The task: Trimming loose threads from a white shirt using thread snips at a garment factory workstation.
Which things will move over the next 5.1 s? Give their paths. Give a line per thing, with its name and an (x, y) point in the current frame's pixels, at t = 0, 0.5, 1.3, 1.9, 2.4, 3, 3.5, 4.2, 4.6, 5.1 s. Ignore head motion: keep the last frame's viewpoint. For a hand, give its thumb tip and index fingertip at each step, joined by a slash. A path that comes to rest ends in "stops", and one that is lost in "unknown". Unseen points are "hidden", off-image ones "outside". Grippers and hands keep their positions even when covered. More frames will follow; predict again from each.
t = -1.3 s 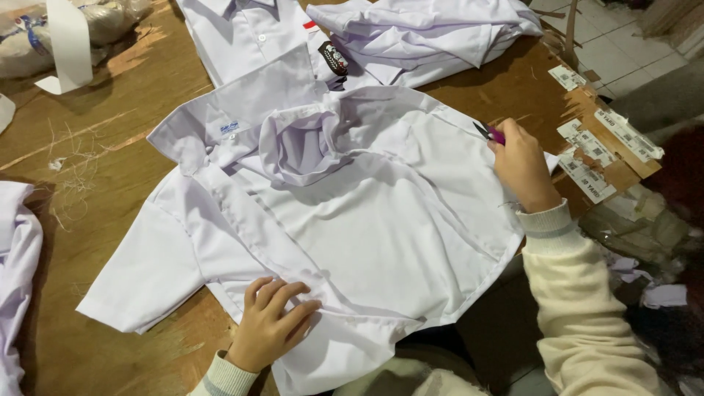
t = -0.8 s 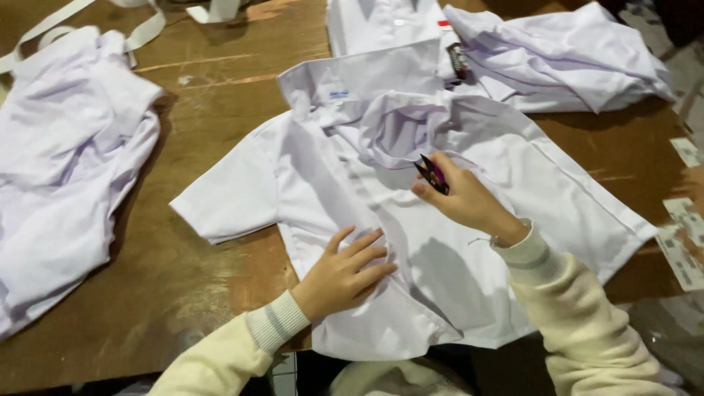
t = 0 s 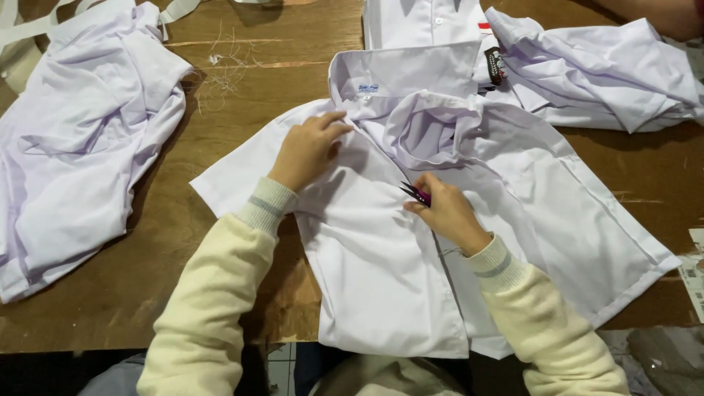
purple thread snips: (417, 195) (415, 199) (410, 213) (427, 171) (410, 125) (400, 122) (399, 125) (402, 121) (406, 120) (418, 110)
left hand: (339, 150)/(351, 135) (375, 130)/(359, 113) (389, 158)/(367, 97) (375, 131)/(378, 107) (375, 134)/(368, 103) (377, 129)/(375, 108) (382, 132)/(379, 113) (371, 118)/(371, 116) (372, 118)/(372, 113) (374, 125)/(377, 111)
right hand: (407, 210)/(416, 190) (408, 208)/(413, 172) (409, 221)/(395, 193) (412, 166)/(404, 166) (399, 124)/(395, 119) (383, 125)/(385, 119) (385, 127)/(386, 122) (388, 120)/(386, 122) (389, 118)/(388, 117) (401, 113)/(402, 113)

